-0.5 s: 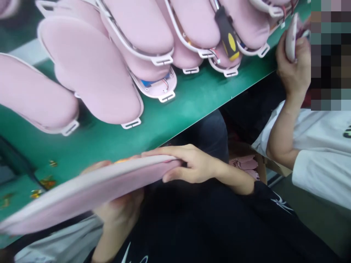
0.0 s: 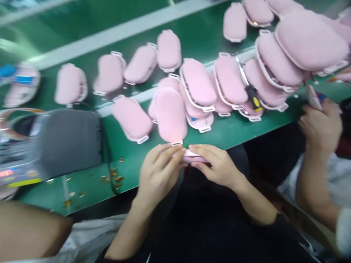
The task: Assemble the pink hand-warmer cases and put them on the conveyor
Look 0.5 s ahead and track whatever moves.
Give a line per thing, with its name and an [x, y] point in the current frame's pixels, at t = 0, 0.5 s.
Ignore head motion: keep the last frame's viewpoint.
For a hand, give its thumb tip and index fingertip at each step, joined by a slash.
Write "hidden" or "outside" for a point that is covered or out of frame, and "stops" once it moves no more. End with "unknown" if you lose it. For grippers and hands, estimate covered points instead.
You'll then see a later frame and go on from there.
pink hand-warmer case: [188, 156] [191, 164]
left hand: [187, 162]/[194, 151] [195, 167]/[194, 144]
right hand: [196, 159]/[190, 149] [178, 161]/[173, 143]

